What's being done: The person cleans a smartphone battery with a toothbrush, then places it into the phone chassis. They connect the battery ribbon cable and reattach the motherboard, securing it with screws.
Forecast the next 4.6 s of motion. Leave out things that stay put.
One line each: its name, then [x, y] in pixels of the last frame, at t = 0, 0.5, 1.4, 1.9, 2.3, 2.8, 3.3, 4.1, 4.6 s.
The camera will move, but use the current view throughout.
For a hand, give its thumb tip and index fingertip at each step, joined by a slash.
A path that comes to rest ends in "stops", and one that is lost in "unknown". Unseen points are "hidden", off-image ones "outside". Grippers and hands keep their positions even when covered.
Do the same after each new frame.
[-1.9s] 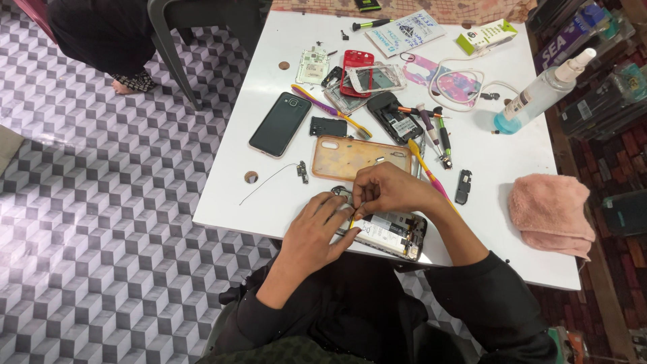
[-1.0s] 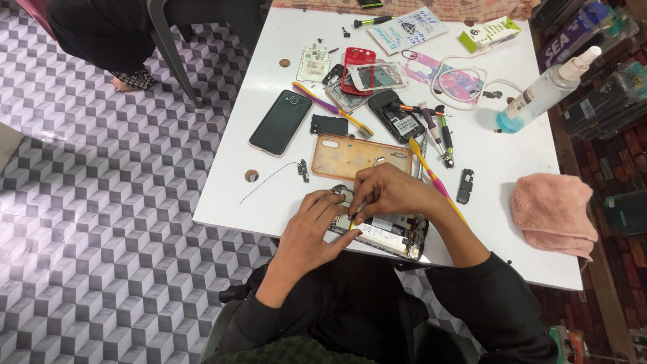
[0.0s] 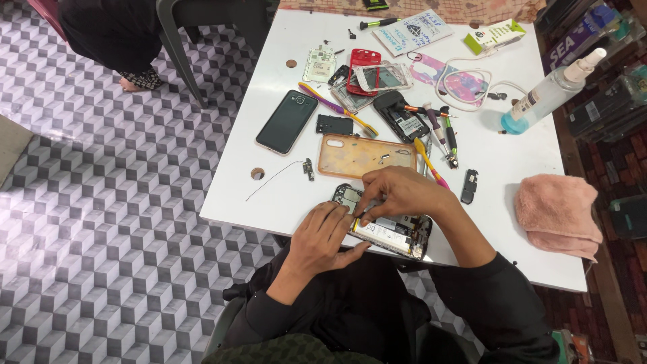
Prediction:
open smartphone chassis: [384, 222] [384, 222] [384, 231] [384, 235] [385, 237] [386, 238] [373, 223] [346, 220] [346, 223]
white phone battery: [384, 232] [385, 231] [385, 238] [388, 247] [391, 249] [386, 241] [376, 231] [349, 228] [349, 231]
left hand: [367, 240]/[349, 214] [368, 246]/[351, 214] [364, 251]/[352, 222] [362, 252]/[351, 224] [367, 252]/[353, 221] [362, 242]/[345, 213] [354, 219]/[343, 193] [333, 197]/[322, 158] [329, 200]/[322, 159]
right hand: [365, 226]/[357, 215] [364, 216]/[358, 211] [362, 227]/[357, 186] [365, 252]/[357, 175] [370, 249]/[361, 181] [359, 229]/[355, 196] [350, 195]/[352, 178] [349, 196]/[345, 169] [344, 211]/[340, 166]

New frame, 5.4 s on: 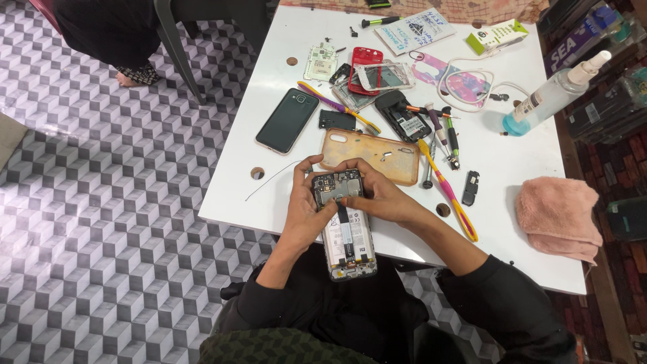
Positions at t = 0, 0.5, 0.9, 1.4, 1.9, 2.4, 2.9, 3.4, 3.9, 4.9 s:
open smartphone chassis: [345, 224] [346, 225] [351, 216] [351, 220] [353, 220] [351, 215] [351, 212] [351, 213] [355, 218] [354, 218]
white phone battery: [347, 235] [348, 235] [352, 227] [353, 232] [355, 231] [355, 226] [355, 224] [353, 223] [358, 227] [357, 229]
left hand: [335, 204]/[320, 156] [335, 205]/[315, 146] [349, 198]/[345, 173] [344, 200]/[347, 182] [345, 200]/[346, 182] [336, 191]/[336, 171] [340, 198]/[335, 169] [341, 194]/[337, 171] [344, 196]/[341, 179] [344, 199]/[341, 177]
right hand: [341, 202]/[336, 173] [346, 201]/[340, 173] [354, 195]/[351, 160] [352, 197]/[348, 169] [353, 196]/[349, 170] [352, 197]/[346, 163] [348, 196]/[348, 160] [351, 191]/[343, 166] [352, 190]/[350, 177] [352, 192]/[347, 173]

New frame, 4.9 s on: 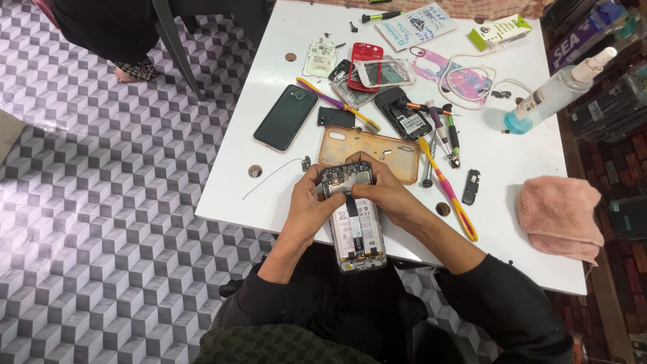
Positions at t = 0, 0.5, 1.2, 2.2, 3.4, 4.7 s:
open smartphone chassis: [353, 216] [354, 210] [351, 210] [340, 208] stops
white phone battery: [356, 227] [357, 219] [355, 217] [343, 216] stops
left hand: [343, 197]/[340, 175] [341, 189]/[335, 172] [344, 185]/[333, 172] [326, 178]/[324, 159] [312, 178]/[316, 160] [327, 194]/[315, 155]
right hand: [351, 191]/[346, 171] [356, 179]/[346, 157] [356, 170]/[347, 158] [369, 160]/[357, 155] [336, 205]/[335, 181] [340, 177]/[337, 173]

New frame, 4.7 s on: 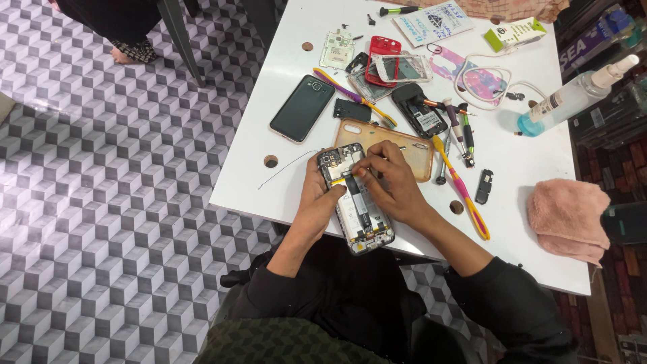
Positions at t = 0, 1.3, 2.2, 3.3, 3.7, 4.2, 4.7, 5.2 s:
white phone battery: [360, 206] [358, 205] [362, 199] [373, 173] [362, 202] [356, 214] [359, 211] [360, 219]
orange phone case: [384, 148] [384, 148] [384, 148] [384, 148] [384, 148] [384, 148] [384, 148] [360, 149]
left hand: [342, 189]/[331, 149] [341, 186]/[329, 149] [330, 173]/[329, 148] [338, 184]/[329, 150] [336, 176]/[333, 152] [330, 174]/[334, 150] [337, 187]/[333, 149] [351, 184]/[344, 150]
right hand: [360, 172]/[357, 168] [365, 205]/[351, 174] [377, 228]/[380, 221] [387, 168]/[370, 146] [383, 163]/[366, 139] [357, 191]/[342, 166] [370, 174]/[366, 154] [357, 194]/[360, 137]

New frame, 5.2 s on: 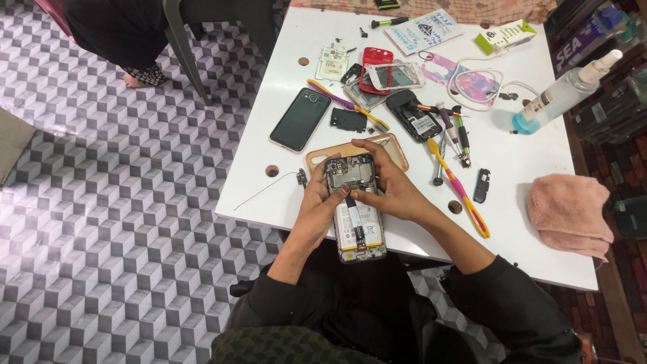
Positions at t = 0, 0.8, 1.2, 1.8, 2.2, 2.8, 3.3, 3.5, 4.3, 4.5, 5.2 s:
open smartphone chassis: [355, 208] [384, 165] [394, 153] [395, 156] [395, 157] [394, 156] [385, 154] [385, 153] [387, 155] stops
white phone battery: [358, 221] [382, 179] [390, 166] [391, 171] [391, 171] [390, 170] [383, 168] [383, 168] [386, 169] stops
orange phone case: [357, 155] [347, 167] stops
left hand: [348, 188]/[340, 156] [384, 148]/[384, 118] [394, 137]/[400, 109] [399, 145]/[400, 112] [393, 143]/[397, 116] [390, 136]/[397, 112] [386, 135]/[390, 112] [386, 134]/[390, 110] [388, 136]/[392, 112] [388, 135]/[392, 112] [391, 140]/[394, 106]
right hand: [354, 198]/[354, 143] [406, 131]/[397, 111] [402, 134]/[411, 102] [404, 140]/[412, 108] [404, 140]/[409, 109] [403, 135]/[410, 109] [407, 138]/[403, 106] [405, 139]/[400, 105] [403, 137]/[400, 115] [405, 137]/[405, 114] [410, 136]/[404, 111]

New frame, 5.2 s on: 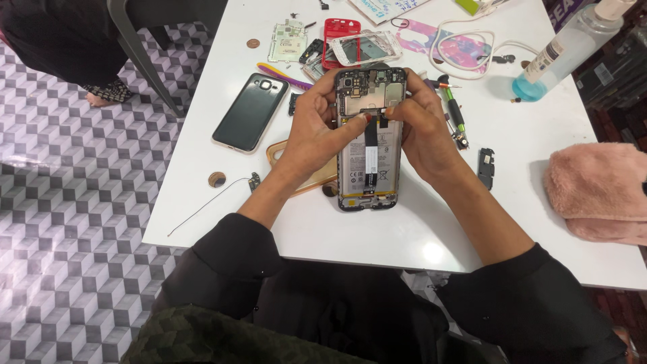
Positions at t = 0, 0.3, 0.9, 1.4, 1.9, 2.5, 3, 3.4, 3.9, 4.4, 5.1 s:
left hand: [366, 119]/[365, 73] [363, 114]/[361, 73] [361, 118]/[363, 76] [362, 118]/[365, 81] [365, 121]/[353, 68] [367, 124]/[359, 71] [367, 125]/[358, 69] [364, 113]/[350, 61] stops
right hand: [392, 112]/[379, 79] [382, 119]/[373, 80] [380, 114]/[375, 84] [379, 113]/[376, 81] [373, 113]/[372, 83] [376, 116]/[373, 81] [377, 119]/[379, 75] [377, 112]/[370, 81] stops

